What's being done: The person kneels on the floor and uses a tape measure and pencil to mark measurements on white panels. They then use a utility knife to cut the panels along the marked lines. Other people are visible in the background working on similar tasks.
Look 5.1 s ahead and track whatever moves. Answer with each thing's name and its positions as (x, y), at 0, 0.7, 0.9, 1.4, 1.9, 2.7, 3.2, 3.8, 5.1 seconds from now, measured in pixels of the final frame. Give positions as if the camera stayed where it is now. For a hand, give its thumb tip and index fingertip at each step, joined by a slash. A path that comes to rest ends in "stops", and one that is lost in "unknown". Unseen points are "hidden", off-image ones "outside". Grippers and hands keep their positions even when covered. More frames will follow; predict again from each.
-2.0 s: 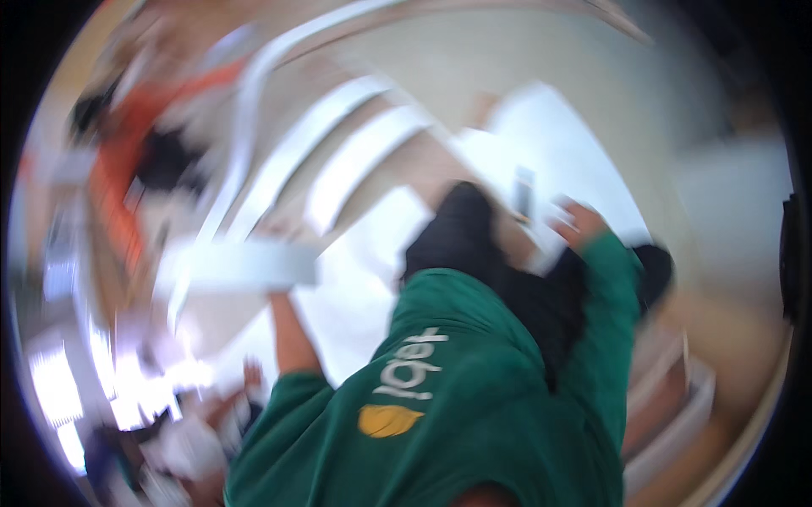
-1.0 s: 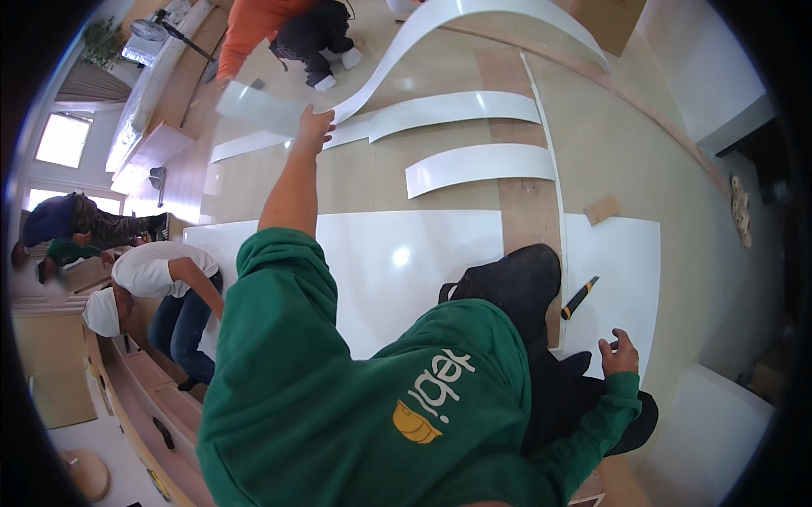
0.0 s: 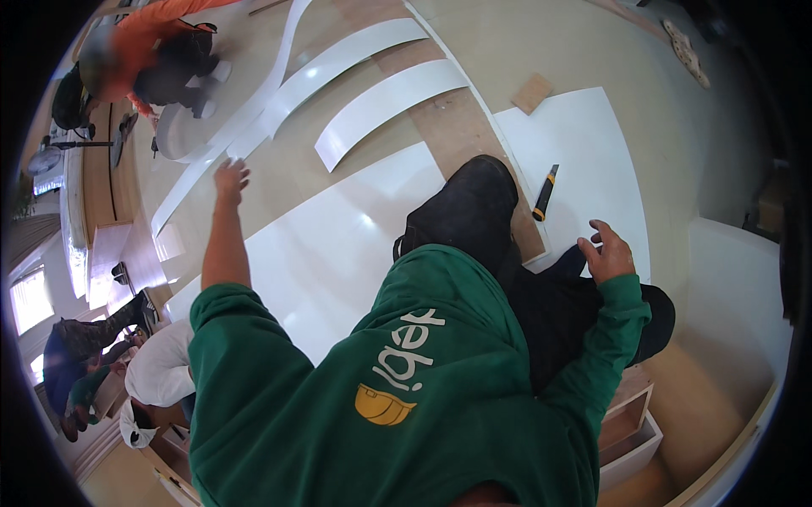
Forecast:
black tape measure with green blade: (132, 169) (132, 169) (141, 175) (166, 188) (190, 182) (562, 303) (577, 343) (587, 365) (585, 373)
left hand: (243, 158)/(230, 160) (209, 172)/(208, 178) (178, 204)/(198, 211) (162, 204)/(176, 178) (159, 188)/(166, 167) (583, 278)/(582, 257) (599, 299)/(597, 318) (594, 329)/(583, 333) (581, 388)/(592, 367)
right hand: (582, 241)/(594, 222) (461, 331)/(443, 310) (361, 482)/(320, 450) (467, 221)/(460, 210) (459, 248)/(457, 242) (527, 293)/(581, 288) (561, 354)/(590, 353) (552, 336)/(596, 336) (597, 378)/(591, 367)

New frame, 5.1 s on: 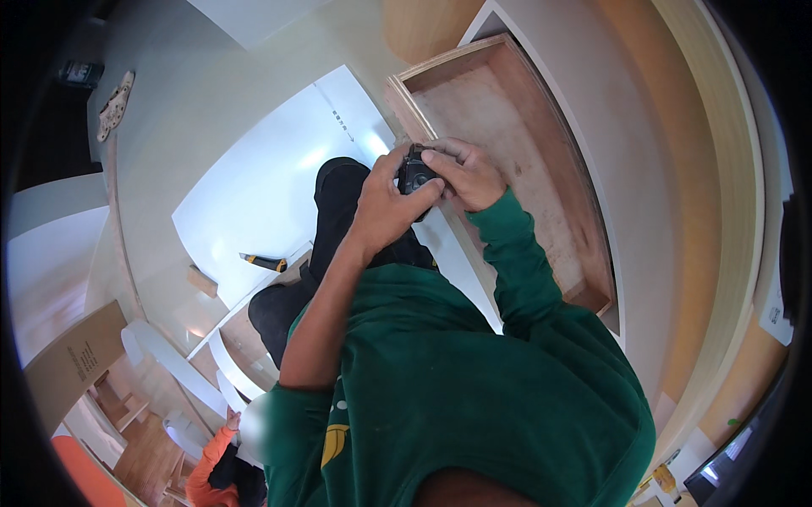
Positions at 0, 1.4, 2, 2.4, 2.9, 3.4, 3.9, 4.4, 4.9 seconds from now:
black tape measure with green blade: (419, 175) (299, 198) (298, 212) (293, 212) (292, 216) (281, 228) (287, 216) (280, 206) (280, 209)
left hand: (435, 183)/(421, 154) (307, 185)/(308, 191) (303, 200)/(305, 204) (301, 201)/(303, 208) (302, 203)/(304, 207) (292, 214)/(291, 220) (299, 201)/(297, 209) (294, 192)/(292, 198) (292, 195)/(293, 203)
right hand: (428, 151)/(422, 156) (517, 78)/(523, 76) (513, 77)/(518, 72) (506, 75)/(514, 69) (508, 79)/(518, 70) (467, 100)/(472, 100) (472, 90)/(469, 92) (464, 91)/(460, 97) (467, 90)/(463, 99)

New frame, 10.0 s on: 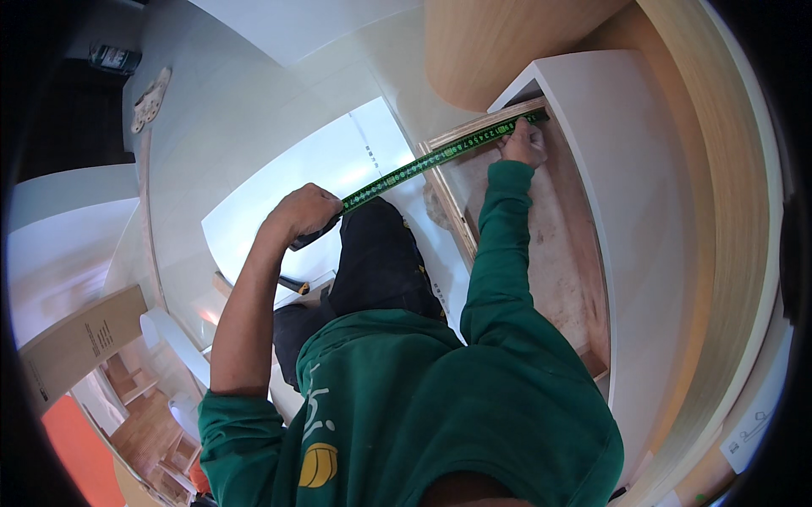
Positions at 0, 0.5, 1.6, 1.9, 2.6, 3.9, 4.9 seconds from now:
black tape measure with green blade: (316, 219) (316, 219) (317, 218) (316, 218) (316, 219) (326, 215) (361, 194)
left hand: (340, 204)/(326, 220) (339, 203)/(327, 220) (340, 205)/(327, 220) (340, 204)/(328, 219) (334, 206)/(327, 222) (348, 199)/(338, 214) (384, 179)/(370, 191)

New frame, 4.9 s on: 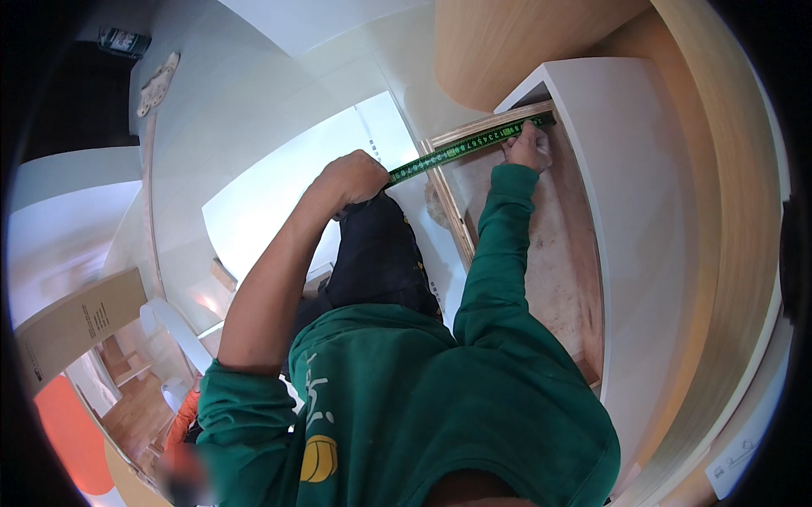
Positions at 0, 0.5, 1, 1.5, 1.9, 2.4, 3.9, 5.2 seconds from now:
black tape measure with green blade: (362, 189) (369, 185) (380, 183) (397, 179) (355, 221) (323, 408) (362, 395) (372, 393)
left hand: (385, 175)/(371, 187) (387, 176)/(375, 186) (384, 176)/(380, 181) (393, 176)/(389, 176) (341, 238)/(342, 227) (313, 405)/(323, 402) (351, 391)/(357, 385) (361, 391)/(367, 384)
right hand: (525, 122)/(524, 127) (526, 120)/(524, 127) (532, 121)/(526, 127) (535, 123)/(534, 127) (519, 102)/(509, 114) (242, 457)/(238, 443) (275, 384)/(258, 392) (270, 354)/(262, 348)

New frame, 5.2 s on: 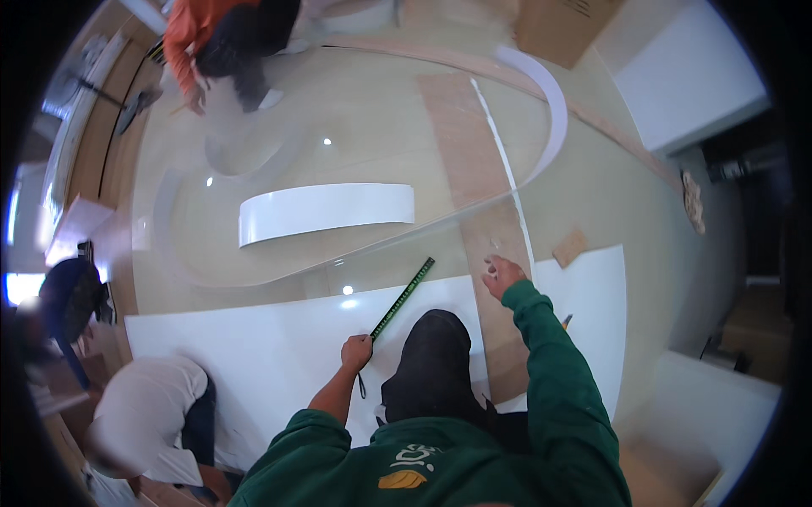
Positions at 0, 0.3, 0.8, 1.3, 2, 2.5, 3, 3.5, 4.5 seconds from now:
long white laminate strip: (349, 255) (349, 255) (349, 255) (307, 199) (324, 216) stops
black tape measure with green blade: (360, 347) (369, 349) (367, 347) (335, 300) (337, 301) (331, 371) (335, 348) (397, 282) (419, 288)
shorter white laminate strip: hidden hidden hidden hidden (334, 132) (476, 241) (439, 276) (460, 274) (453, 268)
left hand: (369, 337)/(370, 341) (376, 338)/(378, 341) (373, 336)/(373, 338) (349, 296)/(345, 294) (344, 293)/(341, 292) (327, 353)/(330, 361) (339, 327)/(333, 329) (411, 270)/(403, 274) (433, 277)/(424, 277)
right hand: (485, 276)/(489, 260) (457, 233)/(456, 213) (430, 244)/(426, 211) (397, 157)/(403, 157) (352, 135)/(359, 135) (581, 238)/(560, 217) (520, 263)/(530, 249) (521, 254)/(530, 243) (518, 248)/(523, 247)

